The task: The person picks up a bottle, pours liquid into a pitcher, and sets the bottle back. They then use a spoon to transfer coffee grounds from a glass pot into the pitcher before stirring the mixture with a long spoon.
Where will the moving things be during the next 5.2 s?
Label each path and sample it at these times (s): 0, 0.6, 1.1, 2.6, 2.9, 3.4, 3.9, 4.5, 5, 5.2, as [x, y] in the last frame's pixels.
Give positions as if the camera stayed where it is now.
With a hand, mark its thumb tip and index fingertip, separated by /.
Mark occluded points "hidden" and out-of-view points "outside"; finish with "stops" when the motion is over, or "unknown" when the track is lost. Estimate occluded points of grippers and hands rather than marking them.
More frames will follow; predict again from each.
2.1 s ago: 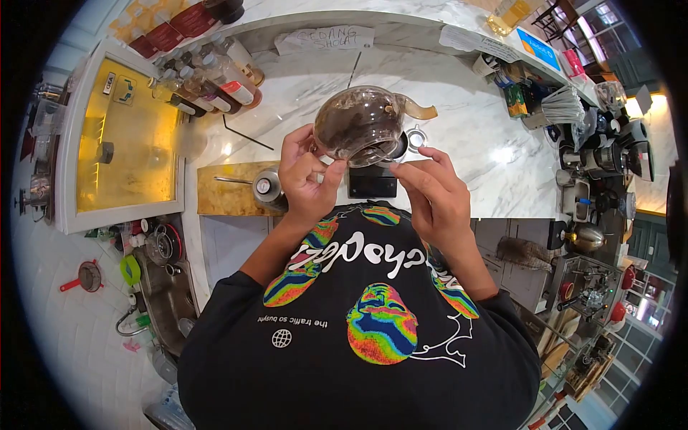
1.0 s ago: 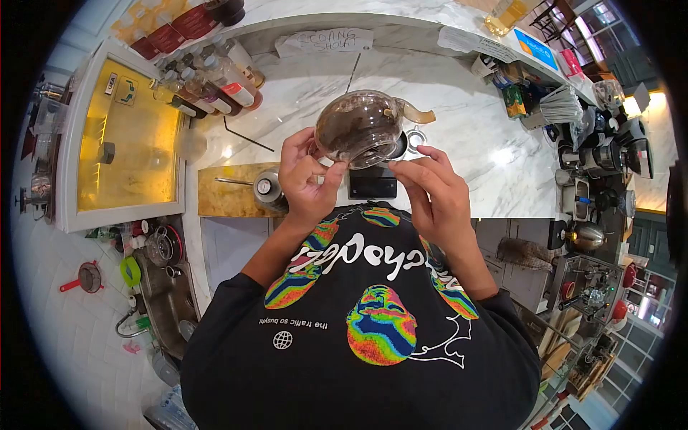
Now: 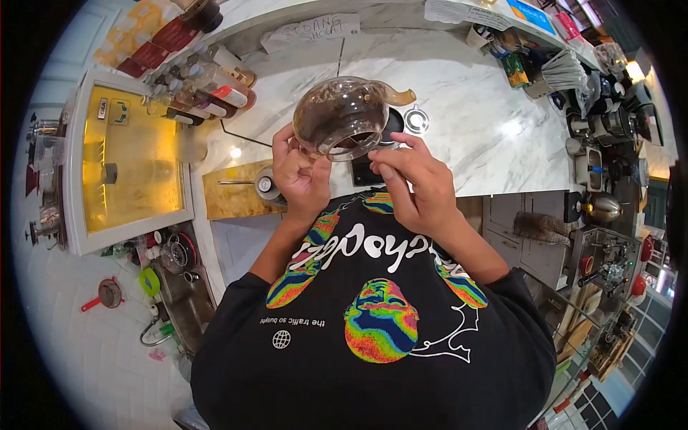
glass teapot of coffee grounds: [342, 117] [351, 106] [339, 102] [328, 100] [329, 100] [338, 108] [345, 116] stops
metal spoon: [360, 148] [373, 131] [385, 120] [425, 122] [443, 119] [386, 136] [371, 143] stops
left hand: [330, 153]/[314, 165] [341, 141]/[325, 158] [332, 132]/[320, 151] [319, 130]/[311, 149] [321, 129]/[313, 149] [327, 143]/[314, 159] [332, 150]/[316, 164] stops
right hand: [383, 166]/[374, 154] [395, 126]/[376, 123] [406, 116]/[390, 112] [433, 132]/[429, 121] [466, 124]/[451, 114] [411, 151]/[402, 142] [386, 155]/[382, 145] stops

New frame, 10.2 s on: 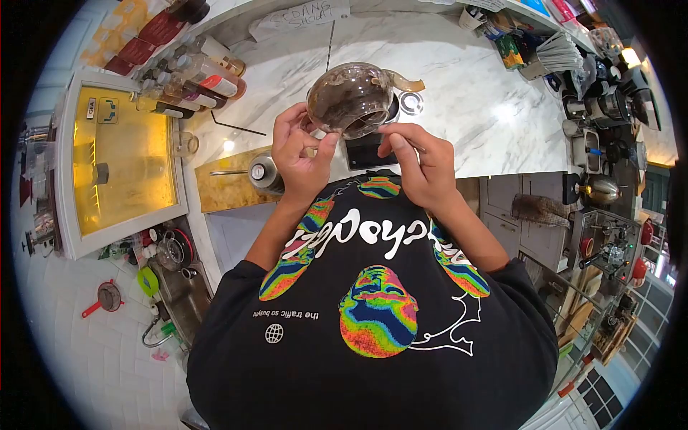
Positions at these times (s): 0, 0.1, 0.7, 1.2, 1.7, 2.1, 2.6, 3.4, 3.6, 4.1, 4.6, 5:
glass teapot of coffee grounds: [350, 99] [352, 99] [357, 95] [340, 93] [324, 85] [324, 84] [325, 88] [360, 132] [366, 130] [376, 115] [389, 108] [392, 104]
metal spoon: [373, 127] [376, 126] [383, 114] [407, 112] [434, 103] [407, 107] [426, 104] [385, 162] [390, 161] [405, 144] [420, 130] [434, 119]
left hand: [337, 131]/[320, 144] [338, 130]/[322, 142] [343, 124]/[327, 139] [331, 121]/[318, 136] [315, 111]/[306, 131] [314, 111]/[307, 130] [314, 117]/[306, 139] [344, 166]/[330, 178] [352, 166]/[338, 180] [363, 152]/[350, 166] [378, 141]/[365, 155] [383, 138]/[369, 151]
right hand: [392, 137]/[382, 130] [393, 131]/[380, 127] [409, 106]/[389, 107] [422, 104]/[403, 102] [452, 102]/[438, 97] [420, 116]/[413, 104] [436, 118]/[427, 104] [402, 181]/[392, 168] [411, 182]/[399, 168] [428, 167]/[417, 154] [442, 149]/[434, 138] [451, 138]/[446, 127]

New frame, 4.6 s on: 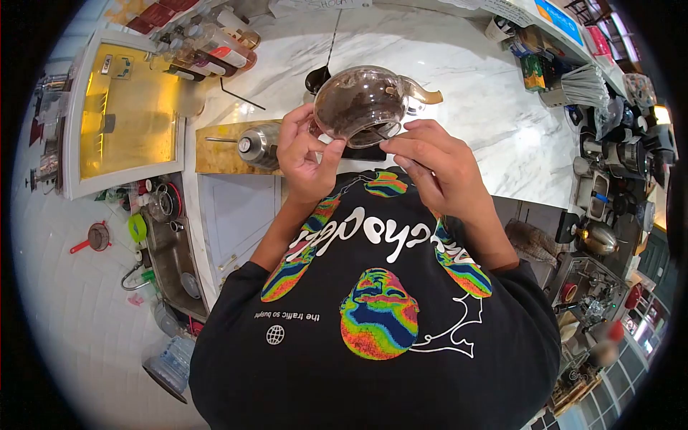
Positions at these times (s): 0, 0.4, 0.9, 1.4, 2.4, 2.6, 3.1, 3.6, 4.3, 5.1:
glass teapot of coffee grounds: [361, 105] [366, 101] [371, 100] [379, 100] [378, 99] [374, 99] [375, 95] [375, 97] [372, 96] [359, 93]
metal spoon: [377, 133] [398, 123] [408, 118] [414, 121] [412, 122] [408, 122] [409, 119] [409, 120] [396, 123] [390, 108]
left hand: [342, 137]/[328, 149] [349, 134]/[334, 145] [357, 132]/[340, 144] [362, 132]/[348, 142] [361, 132]/[345, 142] [356, 132]/[341, 142] [356, 127]/[341, 138] [359, 129]/[342, 139] [355, 128]/[338, 138] [347, 122]/[333, 136]
right hand: [400, 156]/[390, 143] [414, 146]/[408, 133] [423, 137]/[418, 124] [427, 141]/[424, 129] [425, 142]/[421, 130] [422, 142]/[418, 130] [424, 140]/[419, 127] [423, 140]/[418, 128] [415, 141]/[406, 128] [416, 101]/[396, 100]

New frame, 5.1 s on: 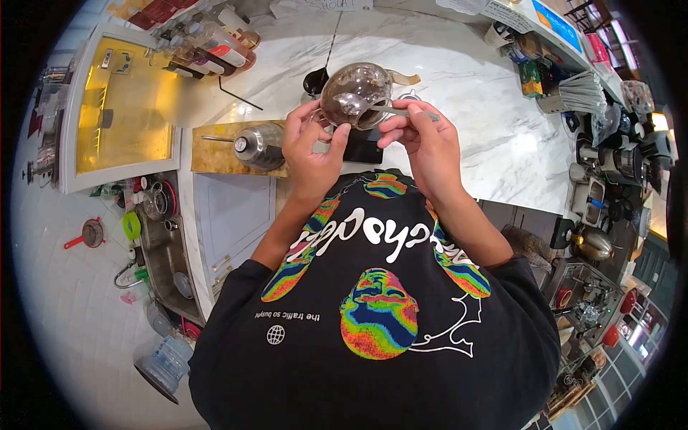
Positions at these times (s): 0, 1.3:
glass teapot of coffee grounds: [357, 95] [306, 90]
metal spoon: [387, 110] [402, 90]
left hand: [343, 123]/[329, 137] [295, 115]/[297, 136]
right hand: [414, 104]/[393, 102] [421, 87]/[406, 83]

